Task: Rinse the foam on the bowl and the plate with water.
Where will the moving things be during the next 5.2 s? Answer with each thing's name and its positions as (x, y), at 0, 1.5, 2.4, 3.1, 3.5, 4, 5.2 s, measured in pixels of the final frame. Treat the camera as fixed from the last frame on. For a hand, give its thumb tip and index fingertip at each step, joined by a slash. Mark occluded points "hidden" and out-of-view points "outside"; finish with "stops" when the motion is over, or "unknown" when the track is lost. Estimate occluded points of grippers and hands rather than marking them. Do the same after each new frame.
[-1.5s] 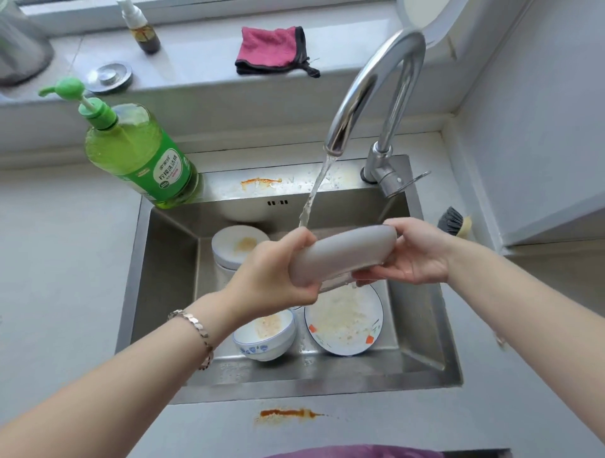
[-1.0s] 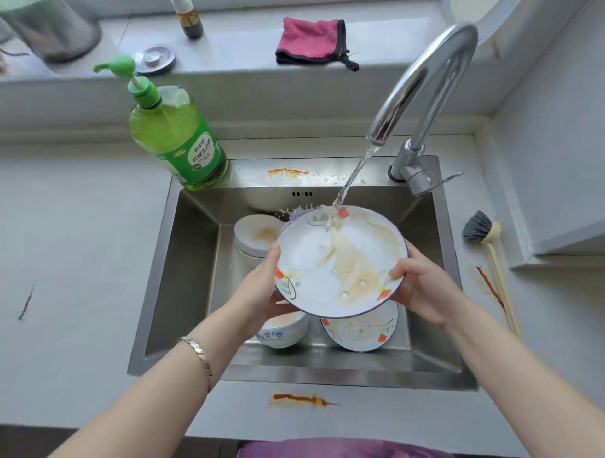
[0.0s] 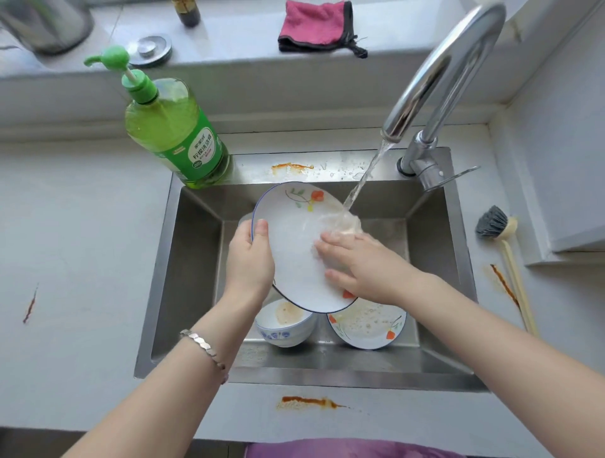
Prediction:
white floral plate with blue rim: (304, 247) (328, 244) (319, 247) (354, 253) (352, 242) (333, 258) (295, 272)
white floral plate with blue rim: (367, 321) (367, 321) (367, 321) (367, 321) (367, 321) (367, 321) (366, 308)
left hand: (259, 217)/(274, 230) (274, 206)/(292, 213) (275, 234)/(284, 219) (285, 218)/(298, 236) (302, 226)/(306, 232) (295, 251)/(290, 244) (269, 278)/(278, 241)
right hand: (322, 265)/(310, 236) (377, 252)/(384, 223) (370, 229)/(362, 245) (367, 270)/(383, 271) (400, 232)/(385, 224) (363, 253)/(371, 245) (397, 313)/(400, 301)

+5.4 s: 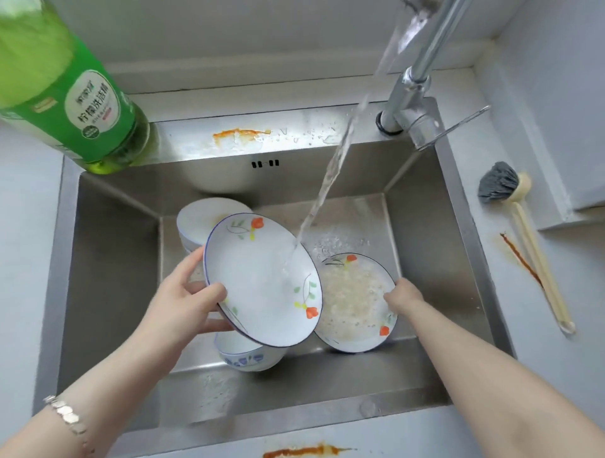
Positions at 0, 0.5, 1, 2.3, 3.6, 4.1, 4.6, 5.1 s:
white floral plate with blue rim: (263, 280) (182, 305) (151, 367) (369, 283) (406, 332) stops
white floral plate with blue rim: (353, 302) (344, 300) (352, 277) (479, 223) (294, 220) (252, 276) (270, 238) (279, 239)
left hand: (220, 293)/(229, 243) (146, 318)/(149, 255) (135, 357)/(132, 288) (349, 306)/(325, 283) (195, 215)/(226, 207) (198, 265)/(211, 267) (182, 210)/(204, 195) (184, 215)/(210, 203)
right hand: (391, 297)/(393, 292) (391, 300)/(388, 295) (390, 246)/(385, 240) (559, 247)/(544, 237) (287, 284)/(248, 237) (304, 262)/(291, 255) (210, 220)/(230, 172) (271, 225)/(259, 170)

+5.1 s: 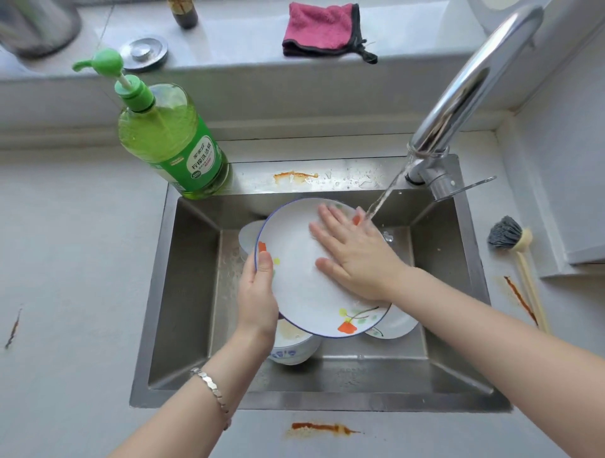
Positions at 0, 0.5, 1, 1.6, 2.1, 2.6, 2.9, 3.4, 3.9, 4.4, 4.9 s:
white floral plate with blue rim: (323, 267) (328, 270) (351, 257) (332, 282) (292, 266) (383, 278) (333, 274) (325, 279) (338, 259) (362, 292) (405, 303)
left hand: (263, 244)/(278, 236) (275, 247)/(290, 254) (288, 235)/(308, 247) (286, 262)/(291, 260) (249, 258)/(248, 253) (351, 280)/(330, 263) (311, 287)/(290, 264) (282, 260)/(275, 241) (269, 219)/(292, 214) (279, 304)/(282, 307) (283, 310)/(288, 307)
right hand: (319, 257)/(311, 213) (339, 310)/(321, 309) (397, 254)/(373, 233) (372, 277)/(366, 277) (326, 256)/(326, 258) (424, 269)/(425, 263) (376, 262)/(376, 261) (372, 288)/(362, 260) (377, 304)/(381, 252) (392, 287)/(361, 247) (440, 329)/(440, 300)

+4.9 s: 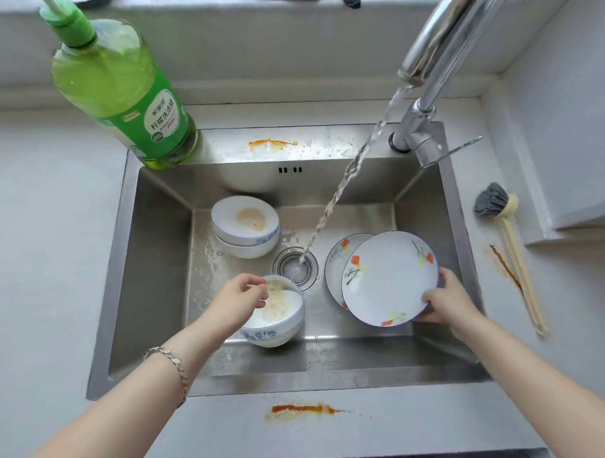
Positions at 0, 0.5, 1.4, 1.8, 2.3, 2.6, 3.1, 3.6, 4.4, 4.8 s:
white floral plate with blue rim: (389, 279) (366, 274) stops
white bowl with blue flower pattern: (272, 311) (272, 311) (265, 309) (253, 299) (207, 290) (170, 306) (305, 207) (316, 199) (288, 222) (245, 210)
left hand: (261, 286)/(267, 283) (269, 288)/(274, 282) (214, 311)/(220, 303) (237, 301)/(227, 287) (198, 285)/(187, 243) (165, 292)/(159, 245) (269, 200)/(258, 178) (274, 191)/(273, 170) (244, 212)/(257, 197) (241, 184)/(238, 151)
right hand: (426, 301)/(425, 272) (391, 303)/(396, 282) (281, 324)/(293, 317) (289, 314)/(285, 298) (282, 310)/(289, 288) (320, 308)/(312, 292) (303, 287)/(275, 223) (303, 295)/(265, 234) (302, 296)/(284, 271) (324, 265)/(304, 252)

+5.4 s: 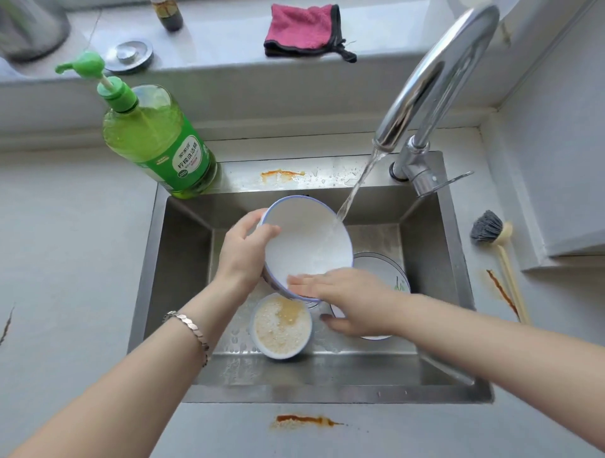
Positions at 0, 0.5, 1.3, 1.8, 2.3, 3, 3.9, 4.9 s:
white bowl with blue flower pattern: (306, 248) (293, 246) (345, 251) (320, 248) (308, 237) (310, 243) (337, 267) (374, 291)
left hand: (278, 226)/(287, 214) (260, 231)/(267, 225) (313, 233)/(318, 245) (281, 229)/(288, 234) (300, 248)/(276, 221) (268, 212)/(287, 234) (254, 304)/(259, 295) (266, 323)/(272, 315)
right hand: (323, 311)/(287, 286) (305, 304)/(306, 288) (383, 229)/(365, 227) (340, 234)/(335, 235) (323, 238)/(331, 221) (318, 278)/(338, 220) (334, 258)/(348, 225) (395, 306)/(393, 297)

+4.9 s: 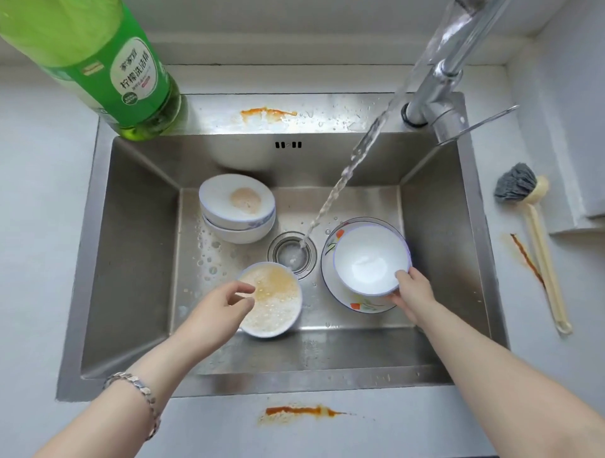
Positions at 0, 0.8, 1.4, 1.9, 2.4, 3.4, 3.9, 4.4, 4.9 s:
white bowl with blue flower pattern: (268, 299) (259, 299) (204, 307) (119, 319) (290, 245) (292, 175) (278, 204) (145, 271) (316, 187)
left hand: (251, 298)/(258, 289) (198, 304)/(205, 294) (191, 303)/(195, 290) (135, 294)/(120, 247) (276, 233)/(257, 183) (239, 169)/(248, 159) (235, 178)/(243, 181) (164, 245)/(163, 197) (280, 184)/(278, 154)
right hand: (397, 276)/(394, 266) (292, 299)/(294, 289) (268, 320)/(258, 318) (280, 317)/(280, 335) (329, 291)/(303, 225) (294, 275)/(246, 228) (364, 216)/(316, 210) (345, 266)/(313, 254) (311, 305)/(262, 233)

